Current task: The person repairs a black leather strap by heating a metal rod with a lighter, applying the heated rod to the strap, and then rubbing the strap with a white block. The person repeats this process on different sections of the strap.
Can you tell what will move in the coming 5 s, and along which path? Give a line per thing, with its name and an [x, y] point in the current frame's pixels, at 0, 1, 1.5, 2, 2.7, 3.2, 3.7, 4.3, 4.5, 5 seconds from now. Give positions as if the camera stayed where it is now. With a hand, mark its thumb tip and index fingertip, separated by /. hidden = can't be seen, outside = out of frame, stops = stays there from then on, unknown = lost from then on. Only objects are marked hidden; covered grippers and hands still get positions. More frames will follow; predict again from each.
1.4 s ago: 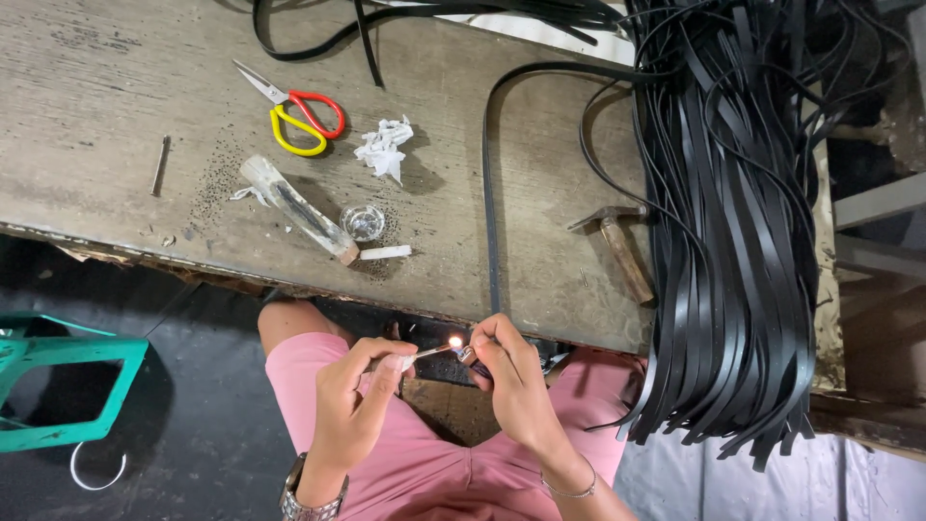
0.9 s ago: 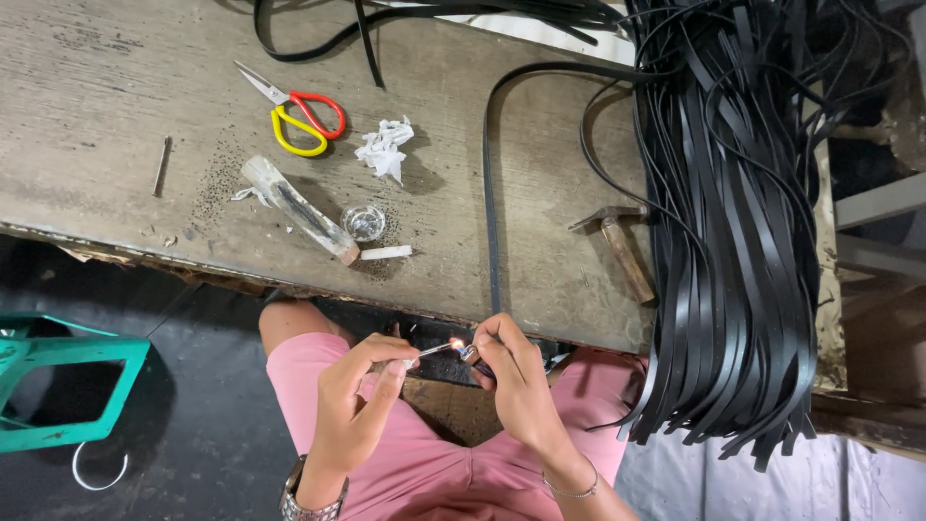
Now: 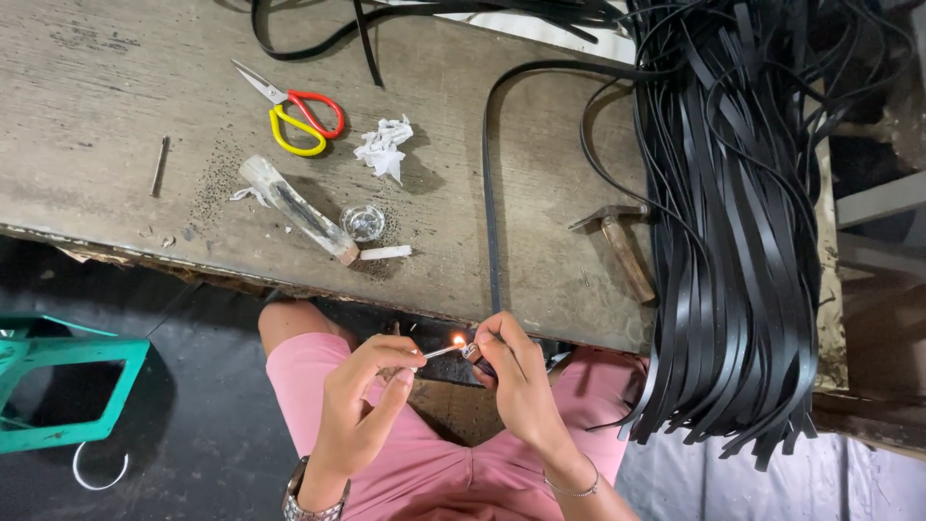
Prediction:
blue lighter: [479, 362] [487, 362] [487, 363] [487, 364] [488, 364] [483, 357] [481, 356] [480, 358] [480, 358] [477, 316]
metal rod with white wrapped grip: [431, 355] [437, 353] [436, 355] [436, 356] [440, 357] [441, 355] [439, 355] [434, 352] [432, 351] [389, 327]
left hand: [407, 369]/[423, 365] [411, 365]/[430, 357] [408, 364]/[427, 356] [413, 364]/[429, 359] [416, 370]/[432, 363] [416, 370]/[432, 365] [412, 370]/[428, 365] [408, 362]/[425, 355] [407, 360]/[426, 352] [361, 338]/[379, 333]
right hand: [487, 334]/[480, 353] [495, 335]/[489, 356] [494, 336]/[490, 358] [494, 336]/[491, 359] [495, 336]/[491, 358] [491, 331]/[483, 354] [489, 330]/[480, 352] [488, 333]/[480, 352] [487, 331]/[481, 353] [483, 298]/[474, 307]

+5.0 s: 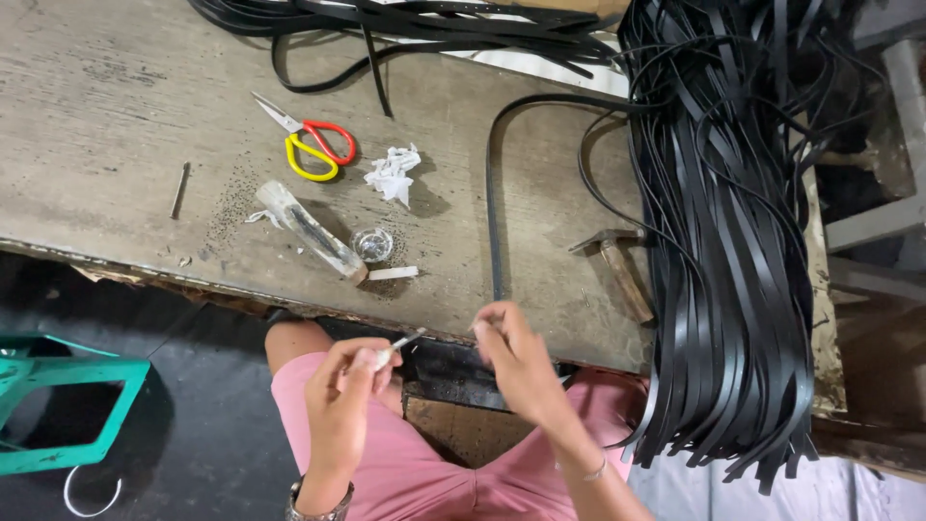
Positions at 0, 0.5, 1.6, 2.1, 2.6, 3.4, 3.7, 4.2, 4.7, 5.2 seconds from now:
blue lighter: [482, 336] [465, 212] [431, 210] stops
metal rod with white wrapped grip: [398, 344] [325, 326] [405, 257] [395, 238] [335, 248] [319, 239] [312, 233] stops
left hand: [372, 355]/[389, 350] [302, 338]/[321, 336] [228, 247]/[241, 241] [222, 202]/[235, 192] [248, 203]/[248, 186] [260, 200]/[257, 191] [264, 200]/[258, 189] [265, 200]/[258, 187] [270, 202]/[264, 192] [268, 200]/[264, 193]
right hand: [489, 317]/[479, 326] [466, 221]/[473, 198] [391, 255]/[399, 250] [381, 240]/[389, 233] [348, 255]/[343, 241] [334, 260]/[322, 244] [326, 254]/[317, 239] [322, 253]/[318, 236] [322, 252]/[316, 235] [327, 258]/[322, 238]

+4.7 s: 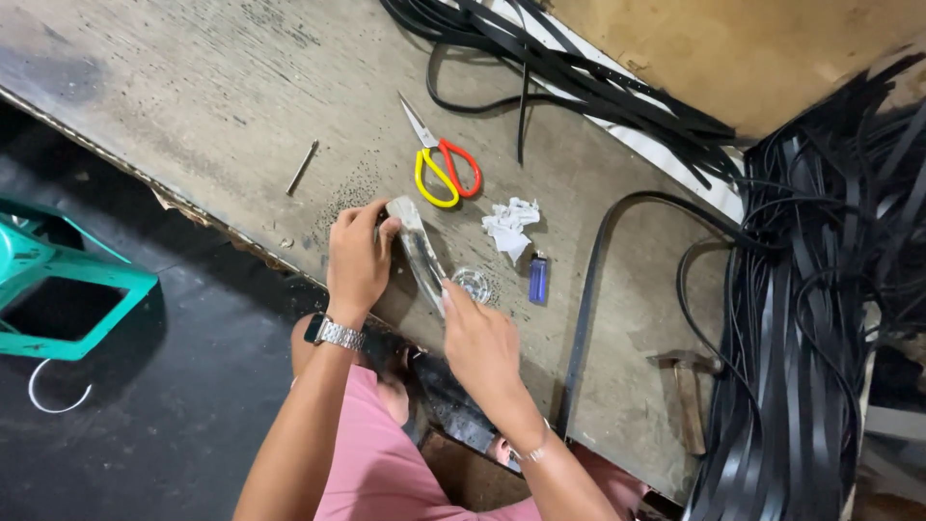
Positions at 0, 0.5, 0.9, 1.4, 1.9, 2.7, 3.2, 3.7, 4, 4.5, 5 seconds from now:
right hand: [446, 304]/[441, 282] [441, 306]/[441, 283] [442, 301]/[438, 284] [446, 301]/[457, 303] [442, 287]/[450, 298] [446, 307]/[452, 299] [446, 307]/[453, 303] [442, 283]/[447, 294] [437, 284]/[447, 290] [446, 306]/[455, 295] [435, 290]/[447, 291]

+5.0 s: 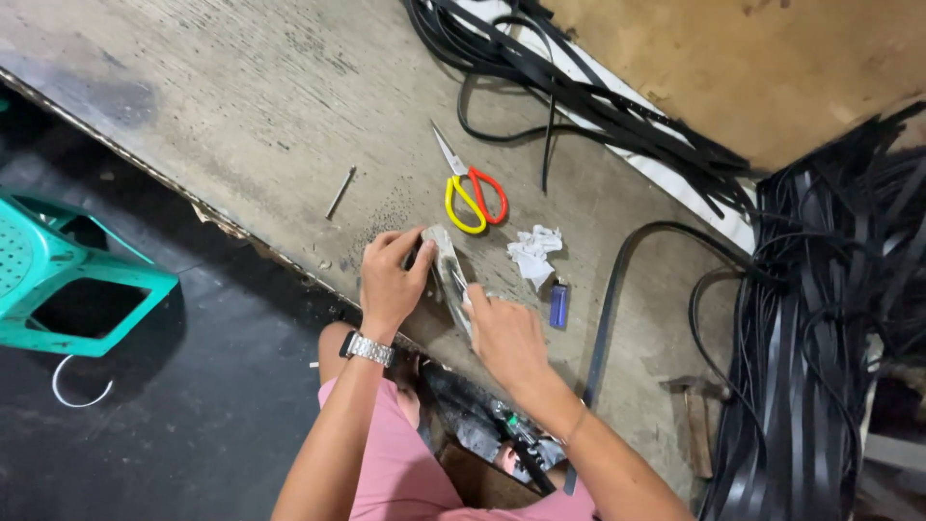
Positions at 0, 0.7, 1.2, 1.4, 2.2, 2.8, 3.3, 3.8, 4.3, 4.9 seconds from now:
metal rod with white wrapped grip: [462, 288] [473, 302] [470, 298] [477, 316] [467, 293] [472, 302] [478, 309] [468, 289] [482, 323] [472, 299]
right hand: [466, 311]/[477, 312] [477, 316]/[479, 321] [474, 317]/[479, 310] [479, 331]/[485, 331] [474, 308]/[479, 314] [481, 304]/[484, 326] [478, 309]/[481, 327] [473, 311]/[482, 310] [480, 335]/[488, 332] [474, 308]/[480, 327]

